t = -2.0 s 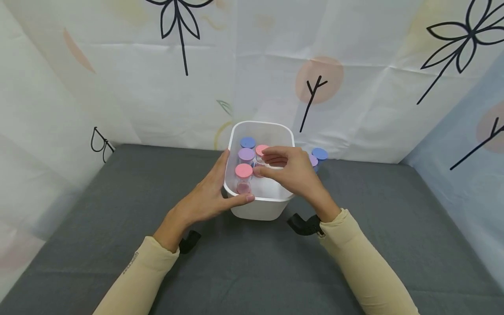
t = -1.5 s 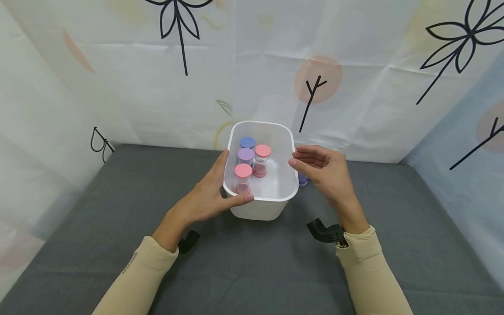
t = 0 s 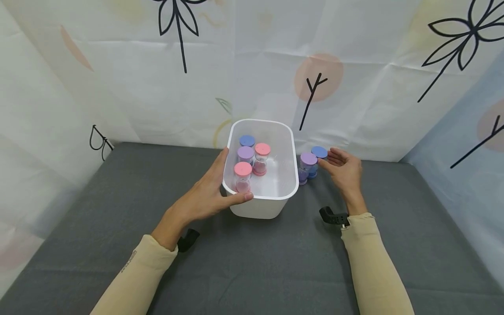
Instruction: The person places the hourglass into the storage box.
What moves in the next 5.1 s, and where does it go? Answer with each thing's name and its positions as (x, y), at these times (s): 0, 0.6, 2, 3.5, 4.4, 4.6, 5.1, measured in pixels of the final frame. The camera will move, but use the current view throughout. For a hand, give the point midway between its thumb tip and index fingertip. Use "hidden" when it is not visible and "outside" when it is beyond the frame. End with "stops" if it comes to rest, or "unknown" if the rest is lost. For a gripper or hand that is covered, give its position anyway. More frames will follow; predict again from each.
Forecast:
blue hourglass: (317, 162) (315, 162) (334, 149) (244, 190) stops
right hand: (325, 154) (317, 153) (337, 131) (243, 190) (241, 188) (242, 185) (252, 174)

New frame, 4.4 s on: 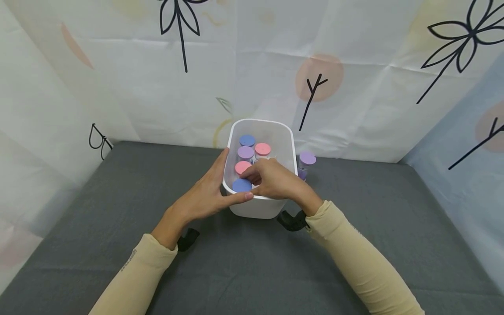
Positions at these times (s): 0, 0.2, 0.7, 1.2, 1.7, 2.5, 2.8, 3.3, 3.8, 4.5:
purple hourglass: (305, 168) (305, 168) (305, 168) (305, 168) (305, 168) (307, 167) (330, 151) (339, 149) (292, 160) (266, 183)
right hand: (241, 188) (242, 185) (253, 174) (285, 158) (318, 145) (305, 156) (332, 138) (337, 133) (284, 148) (257, 185)

